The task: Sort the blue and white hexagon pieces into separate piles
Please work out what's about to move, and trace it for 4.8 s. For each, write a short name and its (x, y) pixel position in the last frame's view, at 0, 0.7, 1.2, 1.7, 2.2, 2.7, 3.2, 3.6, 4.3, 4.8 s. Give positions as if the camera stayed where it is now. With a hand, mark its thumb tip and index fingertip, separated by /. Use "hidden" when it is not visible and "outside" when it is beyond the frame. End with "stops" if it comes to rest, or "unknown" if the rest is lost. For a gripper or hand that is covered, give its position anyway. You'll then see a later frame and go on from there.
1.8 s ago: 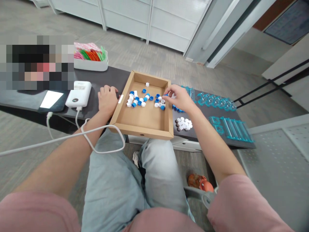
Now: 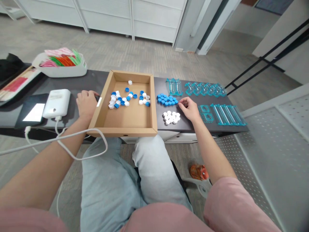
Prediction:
blue hexagon piece: hidden hidden hidden (187, 92) (178, 99) (178, 99) hidden hidden hidden hidden
right hand: (178, 104)/(180, 103) (147, 105)/(146, 105) (143, 105)/(145, 103) (183, 93)/(187, 93) (177, 99)/(178, 99) (170, 106)/(172, 98) (170, 105)/(168, 103) (169, 105)/(167, 102) (150, 101)/(148, 99) (140, 100)/(141, 98)

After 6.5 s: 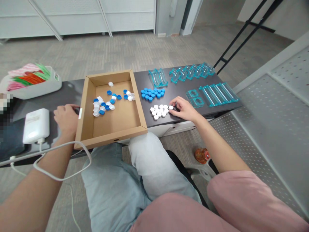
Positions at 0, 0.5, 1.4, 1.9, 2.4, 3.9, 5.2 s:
white hexagon piece: hidden (129, 98) (132, 98) (150, 101) (170, 104) hidden (167, 105)
white hexagon piece: hidden hidden hidden (130, 98) (130, 98) (130, 97) (173, 107)
left hand: (76, 109)/(75, 108) (77, 109)/(76, 108) (83, 109)/(81, 106) (83, 109)/(81, 106) (80, 109)/(78, 107) (84, 109)/(82, 106) (78, 109)/(78, 107)
right hand: (169, 111)/(169, 106) (168, 115)/(167, 105) (132, 100)/(131, 99) (138, 92)/(137, 91) (170, 106)/(173, 103) (130, 98)/(129, 97) (171, 112)/(173, 104)

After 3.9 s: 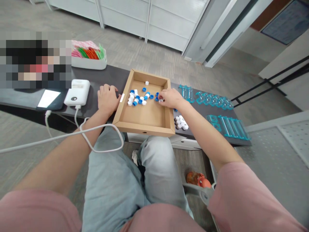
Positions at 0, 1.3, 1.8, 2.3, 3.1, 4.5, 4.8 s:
white hexagon piece: (161, 101) (195, 123) stops
blue hexagon piece: (157, 99) (157, 99) (157, 99) (157, 99) (165, 89) (189, 107) (189, 108)
left hand: (119, 95)/(117, 91) (114, 92)/(112, 90) (115, 91)/(112, 91) (118, 94)/(116, 92) (119, 95)/(117, 91) (112, 94)/(110, 91) (112, 94)/(110, 91)
right hand: (160, 101)/(159, 100) (192, 127)/(195, 121) (193, 126)/(195, 121) (190, 111)/(190, 109) (164, 92)/(161, 89) (188, 111)/(190, 106) (188, 112)/(189, 106)

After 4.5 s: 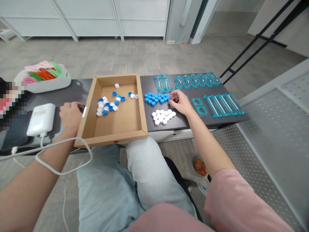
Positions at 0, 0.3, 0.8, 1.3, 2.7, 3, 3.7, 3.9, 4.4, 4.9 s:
white hexagon piece: (117, 85) (117, 85) (117, 85) (117, 85) (117, 85) (117, 85) (117, 85) (119, 87) (180, 96) (178, 118)
left hand: (82, 109)/(81, 106) (83, 109)/(82, 106) (81, 109)/(82, 107) (84, 108)/(82, 106) (84, 91)/(88, 92) unknown
right hand: (168, 102)/(170, 96) (168, 103)/(168, 96) (167, 104)/(168, 96) (166, 102)/(167, 97) (165, 100)/(169, 96) (165, 100)/(170, 95) (121, 86)/(120, 86) (119, 85)/(120, 88) (180, 97)/(184, 92) (177, 120)/(181, 118)

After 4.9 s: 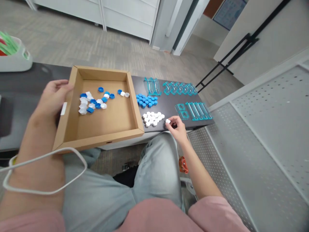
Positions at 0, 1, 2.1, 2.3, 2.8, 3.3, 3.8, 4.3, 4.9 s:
white hexagon piece: (127, 95) (127, 95) (129, 97) (126, 93) (171, 112) (165, 125) (161, 124) (161, 123) hidden
left hand: (74, 87)/(70, 87) (74, 95)/(72, 85) (83, 94)/(80, 86) (83, 92)/(80, 86) (79, 92)/(77, 87) unknown
right hand: (167, 123)/(170, 121) (165, 124)/(167, 119) (127, 97)/(125, 94) (125, 92)/(124, 92) (171, 109)/(169, 110) (164, 126)/(167, 125) (161, 126)/(163, 127) (162, 124)/(165, 127) (143, 107)/(147, 111)

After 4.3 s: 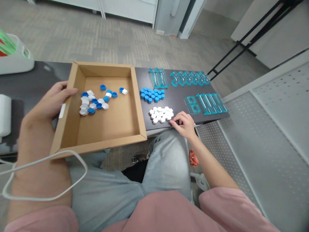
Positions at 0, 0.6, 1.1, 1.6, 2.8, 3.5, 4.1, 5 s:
white hexagon piece: (125, 92) (125, 92) (123, 92) (129, 85) (175, 112) stops
white hexagon piece: (105, 106) (105, 106) (105, 106) (105, 106) (105, 106) (105, 106) (110, 107) (187, 119)
left hand: (80, 94)/(77, 87) (81, 89)/(80, 83) (84, 92)/(83, 83) (83, 91)/(82, 84) (79, 91)/(79, 85) (82, 89)/(82, 84) (84, 90)/(86, 85) (80, 90)/(80, 85)
right hand: (169, 120)/(173, 123) (148, 103)/(152, 107) (126, 93)/(127, 92) (128, 90)/(130, 80) (175, 116)/(176, 109) (176, 107)/(179, 106) (110, 109)/(108, 107) (182, 122)/(190, 118)

